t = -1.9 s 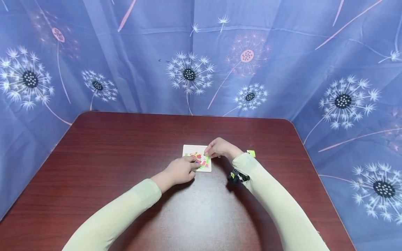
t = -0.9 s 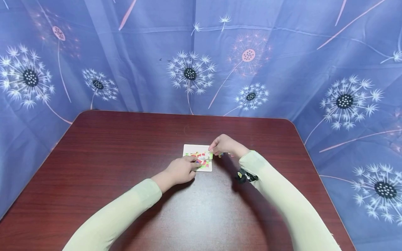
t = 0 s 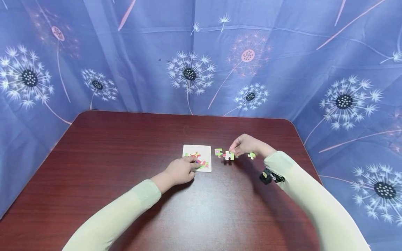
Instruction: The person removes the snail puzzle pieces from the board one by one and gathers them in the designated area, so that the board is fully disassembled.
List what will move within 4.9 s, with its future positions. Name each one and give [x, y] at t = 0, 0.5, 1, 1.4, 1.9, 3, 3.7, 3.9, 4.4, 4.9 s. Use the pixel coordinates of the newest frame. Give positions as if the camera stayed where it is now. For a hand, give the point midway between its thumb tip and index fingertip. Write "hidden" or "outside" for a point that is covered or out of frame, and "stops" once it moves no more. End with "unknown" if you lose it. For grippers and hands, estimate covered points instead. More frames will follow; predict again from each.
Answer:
green, white and red puzzle piece: [229, 155] [244, 160] [250, 163] [253, 165] stops
left hand: [199, 169] [199, 169] [198, 168] [199, 169] [198, 168] [199, 166] [191, 164] stops
right hand: [234, 152] [249, 157] [254, 159] [257, 161] [256, 161] [248, 156] [211, 152] [207, 152] [203, 153] [201, 153]

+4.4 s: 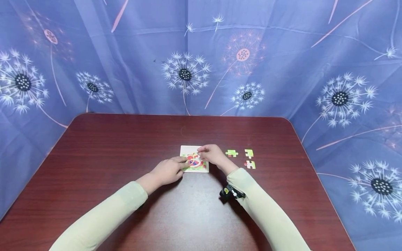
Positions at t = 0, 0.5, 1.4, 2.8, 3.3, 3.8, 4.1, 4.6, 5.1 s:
red, orange and purple puzzle piece: [195, 158] [195, 158] [195, 158] [204, 155] [223, 157] [232, 161] stops
right hand: [200, 153] [199, 153] [198, 153] [209, 150] [226, 153] [235, 157] stops

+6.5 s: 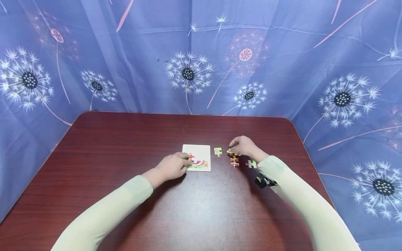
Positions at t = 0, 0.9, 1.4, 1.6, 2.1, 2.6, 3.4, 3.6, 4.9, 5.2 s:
green puzzle piece with red patch: [190, 156] [190, 156] [190, 156] [190, 156] [189, 157] [190, 155] [190, 155] [190, 155] [217, 159] [219, 159]
right hand: [232, 149] [202, 151] [196, 153] [196, 154] [196, 154] [193, 154] [194, 153] [194, 153] [222, 157] [223, 158]

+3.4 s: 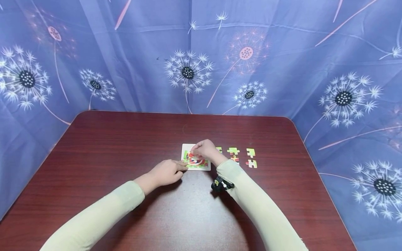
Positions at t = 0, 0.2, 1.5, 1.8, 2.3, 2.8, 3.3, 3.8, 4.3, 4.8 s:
green puzzle piece with red patch: [190, 155] [190, 155] [217, 158] [219, 158] [220, 160] stops
right hand: [194, 153] [194, 152] [222, 157] [223, 158] [224, 159] [225, 160] [225, 160] [225, 159] [211, 155] [207, 158]

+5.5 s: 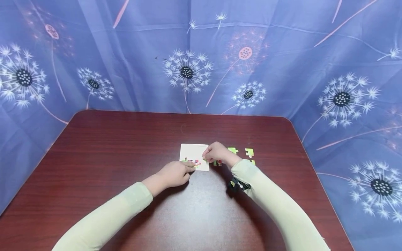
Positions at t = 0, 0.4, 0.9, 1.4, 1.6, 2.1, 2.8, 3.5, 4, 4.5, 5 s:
green and pink corner puzzle piece: [203, 162] [202, 163] [202, 161] [211, 161] [215, 161] [227, 166] [238, 169] [247, 175] [253, 177] stops
right hand: [205, 158] [205, 159] [206, 156] [214, 155] [218, 156] [231, 161] [240, 164] [249, 169] [255, 172] stops

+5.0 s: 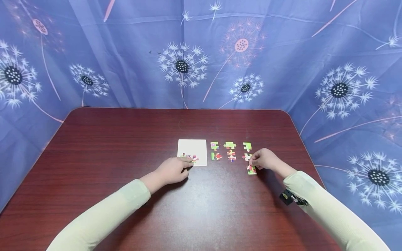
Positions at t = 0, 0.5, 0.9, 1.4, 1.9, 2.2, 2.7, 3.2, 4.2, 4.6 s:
pink-striped green edge puzzle piece: [193, 159] [193, 159] [193, 159] [193, 159] [191, 159] [192, 160] [192, 160] [193, 159] [215, 164] [223, 166]
left hand: [192, 167] [193, 166] [188, 167] [183, 167] stops
right hand: [253, 165] [244, 157] [216, 154] [200, 155] [200, 157] [198, 157] [198, 157] [200, 157] [221, 161] [229, 162]

